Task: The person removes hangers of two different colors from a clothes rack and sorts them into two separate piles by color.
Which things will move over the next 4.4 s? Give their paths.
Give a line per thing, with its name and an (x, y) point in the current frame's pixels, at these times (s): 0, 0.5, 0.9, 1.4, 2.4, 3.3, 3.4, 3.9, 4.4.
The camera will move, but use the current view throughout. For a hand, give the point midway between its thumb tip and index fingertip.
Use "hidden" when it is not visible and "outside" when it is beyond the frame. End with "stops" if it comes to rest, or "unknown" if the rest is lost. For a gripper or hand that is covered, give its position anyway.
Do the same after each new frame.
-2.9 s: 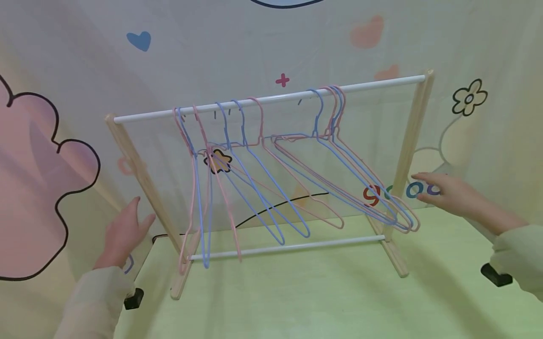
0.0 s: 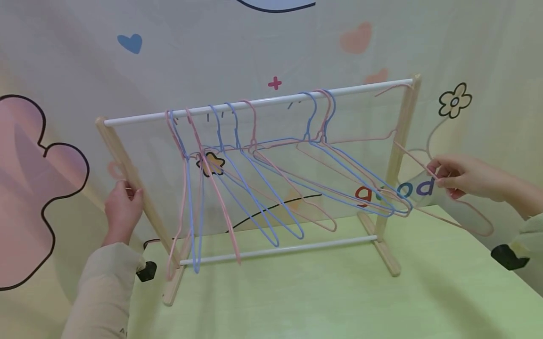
pink wire hanger: (398, 167) (402, 200) (398, 233) (389, 264) (378, 290) (376, 308) stops
right hand: (423, 179) (428, 211) (425, 237) (421, 267) (407, 291) (413, 300) (412, 295) (406, 245) (406, 199)

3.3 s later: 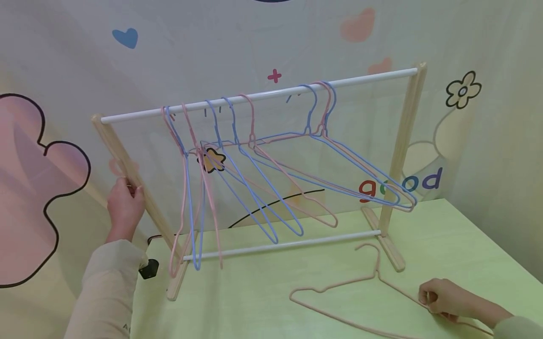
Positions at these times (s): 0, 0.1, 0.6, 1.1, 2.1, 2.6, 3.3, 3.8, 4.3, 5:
blue wire hanger: (329, 159) (329, 159) (329, 159) (329, 159) (329, 162) (339, 142) (388, 151) (394, 183) (369, 219) (316, 244)
right hand: (418, 297) (416, 292) (410, 241) (410, 194) (375, 176) (386, 167) (439, 177) (442, 207) (414, 236) (365, 257)

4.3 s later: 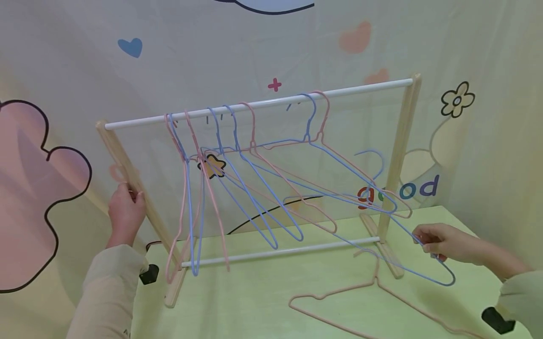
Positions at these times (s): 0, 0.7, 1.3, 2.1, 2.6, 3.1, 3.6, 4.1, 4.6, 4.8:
blue wire hanger: (367, 224) (316, 249) (279, 281) (238, 313) (225, 328) stops
right hand: (412, 242) (364, 263) (329, 286) (295, 311) (282, 316) (279, 315) (279, 314) (280, 308) (294, 297) (299, 287)

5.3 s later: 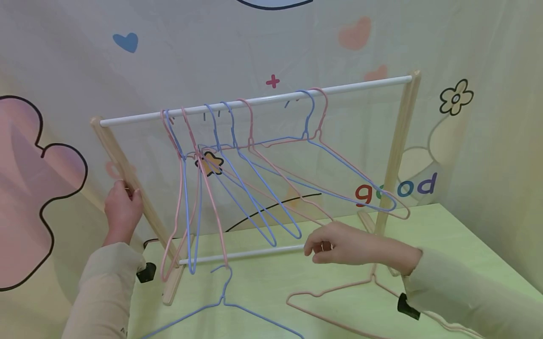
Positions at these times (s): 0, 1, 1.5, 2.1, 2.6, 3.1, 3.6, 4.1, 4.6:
pink notched wire hanger: (322, 166) (322, 166) (322, 165) (349, 144) (374, 161) (385, 194) (381, 229) (377, 256) (378, 278)
right hand: (310, 252) (342, 157) (344, 166) (372, 152) (398, 167) (408, 195) (405, 223) (401, 246) (405, 267)

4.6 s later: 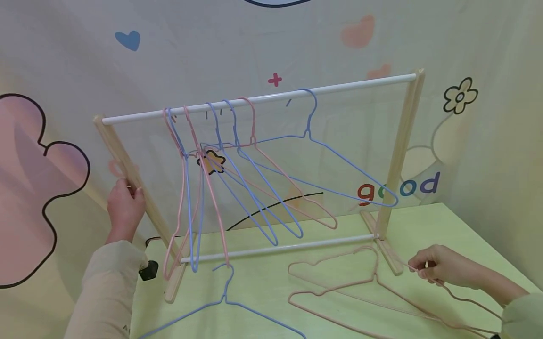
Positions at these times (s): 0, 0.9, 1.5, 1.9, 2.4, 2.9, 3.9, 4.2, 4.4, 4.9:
pink notched wire hanger: (381, 278) (379, 297) (374, 305) stops
blue wire hanger: (313, 161) (313, 161) (313, 161) (313, 161) (313, 161) (313, 161) (313, 161) (313, 161) (314, 161) (316, 150)
right hand: (408, 267) (405, 283) (401, 287) (399, 278) (392, 235) (389, 208) (362, 172) (355, 170) (353, 172) (360, 168)

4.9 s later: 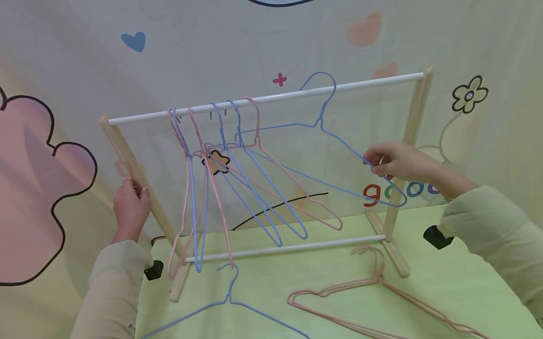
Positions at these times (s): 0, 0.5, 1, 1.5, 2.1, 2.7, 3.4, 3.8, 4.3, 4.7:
blue wire hanger: (321, 151) (341, 160) (350, 188) (339, 213) (320, 246) (301, 272) (270, 300) (253, 309) (232, 317) (226, 321)
right hand: (365, 169) (391, 177) (397, 200) (386, 223) (364, 253) (347, 274) (323, 293) (309, 299) (287, 305) (279, 308)

